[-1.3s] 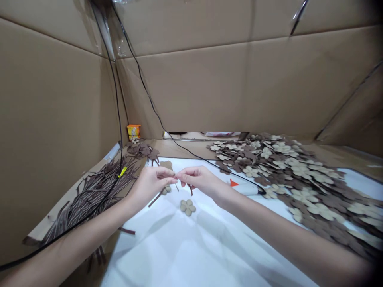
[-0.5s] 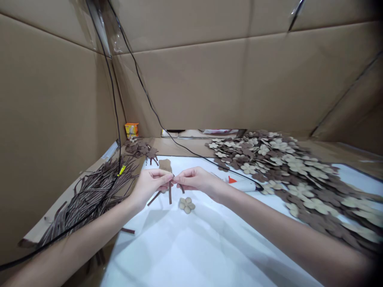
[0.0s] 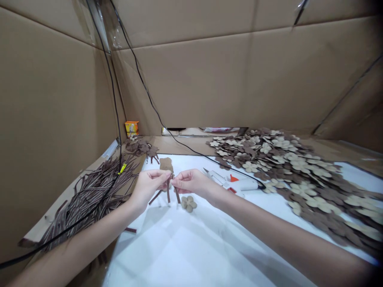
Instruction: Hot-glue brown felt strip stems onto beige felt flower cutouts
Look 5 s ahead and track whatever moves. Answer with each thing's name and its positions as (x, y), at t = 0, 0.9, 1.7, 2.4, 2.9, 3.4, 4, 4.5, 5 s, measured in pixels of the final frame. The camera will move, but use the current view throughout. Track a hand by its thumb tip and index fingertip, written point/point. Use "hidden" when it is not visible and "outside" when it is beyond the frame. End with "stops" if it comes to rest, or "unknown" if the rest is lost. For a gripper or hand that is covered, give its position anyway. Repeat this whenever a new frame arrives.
brown felt strip: (172, 185) (171, 183) (176, 190) (176, 190) (175, 193) (177, 194) (177, 190) (179, 187) (176, 192)
left hand: (174, 173)/(173, 178) (178, 177)/(176, 184) (182, 186)/(182, 194) (184, 187)/(183, 192) (186, 191)/(183, 194) (187, 194)/(184, 196) (183, 186)/(181, 191) (183, 185)/(181, 193) (181, 189)/(179, 198)
right hand: (168, 185)/(175, 186) (176, 174)/(176, 177) (175, 181)/(179, 186) (177, 176)/(177, 183) (179, 183)/(179, 188) (178, 183)/(181, 187) (179, 182)/(180, 188) (184, 177)/(184, 188) (191, 209)/(194, 200)

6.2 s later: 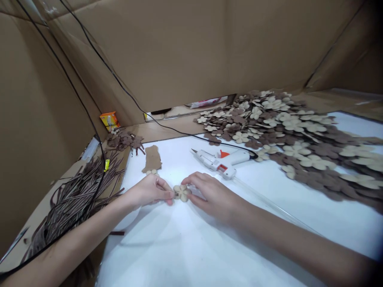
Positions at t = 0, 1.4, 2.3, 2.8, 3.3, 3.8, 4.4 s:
brown felt strip: (171, 195) (172, 199) (173, 198) (174, 199) (172, 200) (171, 201) (165, 212)
beige felt flower with brown back: (182, 193) (180, 199) (180, 199) (179, 199) stops
left hand: (179, 194)/(174, 197) (182, 199)/(173, 203) (179, 197)/(174, 203) (176, 199)/(175, 205) (177, 199)/(175, 203) (177, 201)/(169, 208) (180, 201)/(168, 211)
right hand: (189, 194)/(182, 187) (187, 195)/(174, 193) (187, 195)/(174, 193) (195, 202)/(179, 199) (193, 207)/(180, 200) stops

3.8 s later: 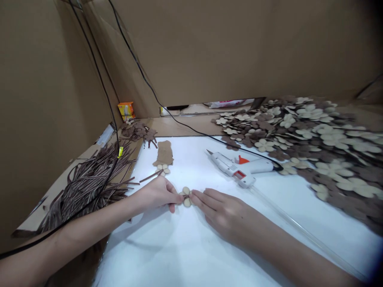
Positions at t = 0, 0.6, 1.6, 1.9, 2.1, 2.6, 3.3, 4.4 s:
brown felt strip: (181, 198) (173, 207) (178, 207) (181, 210) (183, 212) (184, 214) (182, 211) (185, 213)
left hand: (187, 199)/(178, 205) (191, 200)/(177, 207) (187, 195)/(187, 193) (185, 194)/(187, 194) (185, 192)/(187, 193) (185, 194)/(189, 195) (183, 194)/(188, 194) (180, 201)/(189, 202)

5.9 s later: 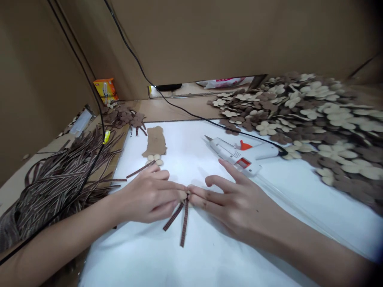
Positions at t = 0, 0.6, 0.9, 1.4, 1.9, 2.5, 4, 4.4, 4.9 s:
brown felt strip: (182, 214) (185, 214) (183, 216) (182, 214) (182, 214) (182, 214) (163, 237) (176, 231) (181, 214)
beige felt flower with brown back: (187, 196) (187, 197) (188, 197) (187, 197) (187, 197) (187, 197) (187, 215) (183, 207) (192, 195)
left hand: (178, 200)/(187, 199) (177, 202)/(188, 199) (177, 200)/(190, 201) (150, 151)/(166, 161) (175, 218)/(188, 197) (172, 215)/(189, 200) (184, 215)/(184, 238) (185, 222)/(187, 234) (190, 230)/(191, 231)
right hand: (206, 199)/(190, 198) (208, 202)/(192, 200) (209, 204)/(189, 201) (215, 197)/(186, 195) (212, 198)/(187, 195) (222, 191)/(195, 196) (209, 206)/(198, 222) (191, 205)/(179, 188) (197, 196)/(189, 187)

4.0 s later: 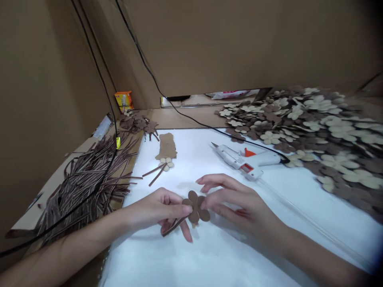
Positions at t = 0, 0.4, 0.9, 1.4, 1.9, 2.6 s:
brown felt strip: (176, 224) (186, 220) (191, 207) (196, 206) (197, 215) (185, 215)
beige felt flower with brown back: (196, 207) (193, 201) (200, 192) (203, 186) (198, 198) (186, 194)
left hand: (194, 205)/(194, 225) (195, 210)/(196, 222) (198, 218)/(199, 221) (195, 212)/(197, 220) (196, 209)/(194, 202) (190, 197)/(185, 208)
right hand: (214, 200)/(205, 211) (200, 197)/(190, 185) (205, 191)/(197, 185) (210, 187)/(199, 179) (206, 197)/(193, 191) (201, 195)/(193, 197)

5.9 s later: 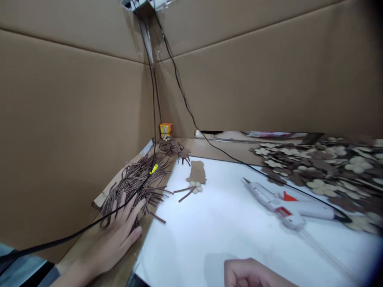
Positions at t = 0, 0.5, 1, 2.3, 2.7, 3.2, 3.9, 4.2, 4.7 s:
brown felt strip: hidden hidden (161, 226) (202, 177) (205, 187) (208, 185) (204, 183) (193, 168) (193, 168)
beige felt flower: hidden hidden hidden (211, 208) (211, 208) (223, 189) (225, 192) stops
white hot glue gun: (287, 205) (287, 205) (287, 205) (287, 205) (280, 205) (299, 215) (279, 208) (275, 218) (273, 220)

